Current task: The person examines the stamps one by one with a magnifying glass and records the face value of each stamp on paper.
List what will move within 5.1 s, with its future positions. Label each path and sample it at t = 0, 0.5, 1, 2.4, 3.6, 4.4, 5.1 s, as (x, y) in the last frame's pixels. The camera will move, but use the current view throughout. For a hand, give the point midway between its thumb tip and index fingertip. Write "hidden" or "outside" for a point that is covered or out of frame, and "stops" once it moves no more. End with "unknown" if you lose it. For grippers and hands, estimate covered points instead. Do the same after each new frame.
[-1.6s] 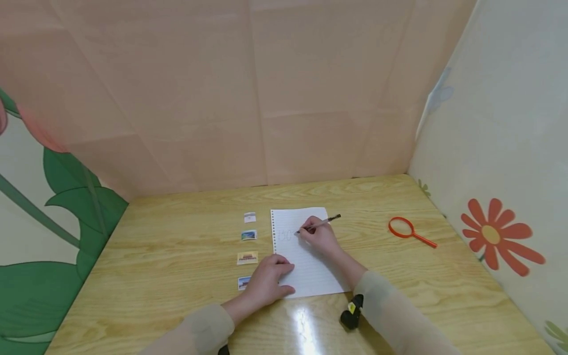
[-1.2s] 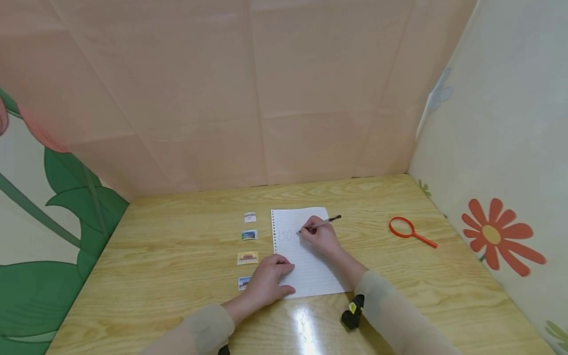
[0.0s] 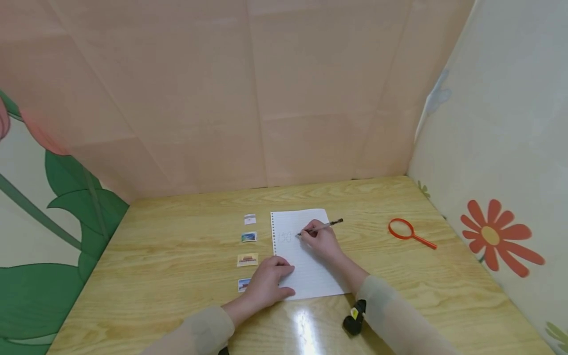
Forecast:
black pen: (319, 227) (318, 228) (319, 228) (347, 241) (367, 238) stops
right hand: (314, 233) (313, 234) (312, 236) (338, 231) (365, 221) (370, 223) (370, 223)

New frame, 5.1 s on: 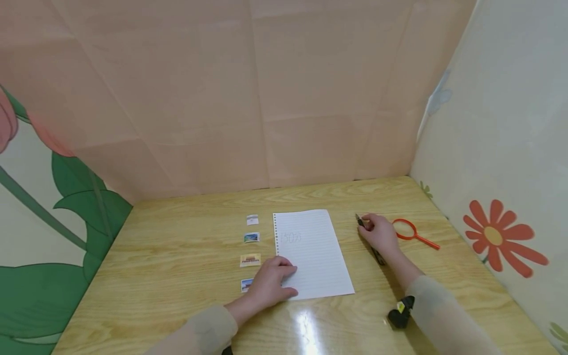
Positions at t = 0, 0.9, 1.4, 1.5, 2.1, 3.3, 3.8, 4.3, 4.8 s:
left hand: (308, 280) (289, 262) (265, 256) (262, 257) (259, 257) stops
right hand: (372, 224) (385, 224) (411, 223) (417, 223) (429, 225) (437, 236) (436, 238) (434, 240) (432, 232)

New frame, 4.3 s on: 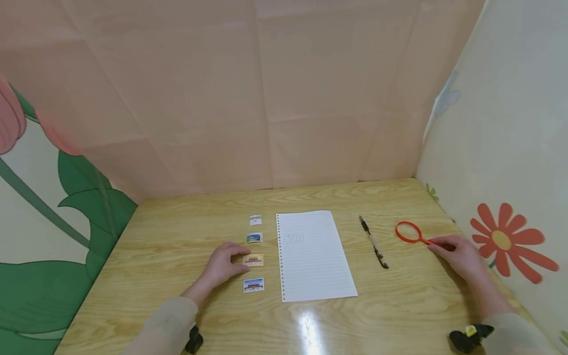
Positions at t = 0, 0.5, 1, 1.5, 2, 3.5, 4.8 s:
red magnifying glass: (420, 238) (416, 228) (364, 231) (305, 244) (272, 256) (270, 258) (346, 236)
right hand: (439, 243) (437, 235) (384, 235) (324, 246) (292, 256) (289, 259) (366, 240)

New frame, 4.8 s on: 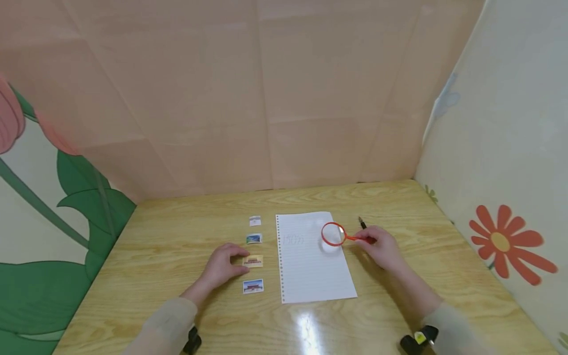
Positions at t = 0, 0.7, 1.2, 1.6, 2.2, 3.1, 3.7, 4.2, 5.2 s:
red magnifying glass: (346, 237) (397, 234) (410, 236) (418, 237) stops
right hand: (365, 242) (417, 239) (429, 241) (437, 243) (436, 242) (386, 227) (376, 228) (375, 229) (379, 229)

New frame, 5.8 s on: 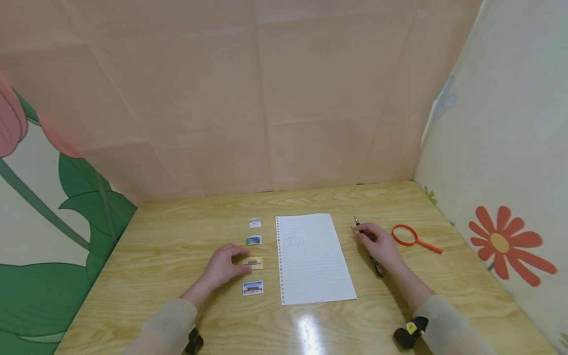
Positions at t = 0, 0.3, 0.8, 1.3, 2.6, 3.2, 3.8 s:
black pen: (368, 247) (358, 243) (361, 236) (353, 225) (339, 227) stops
left hand: (262, 261) (280, 259) (316, 264) (322, 263) stops
right hand: (368, 232) (366, 227) (353, 224) (342, 223) (331, 233) (331, 240) (335, 238)

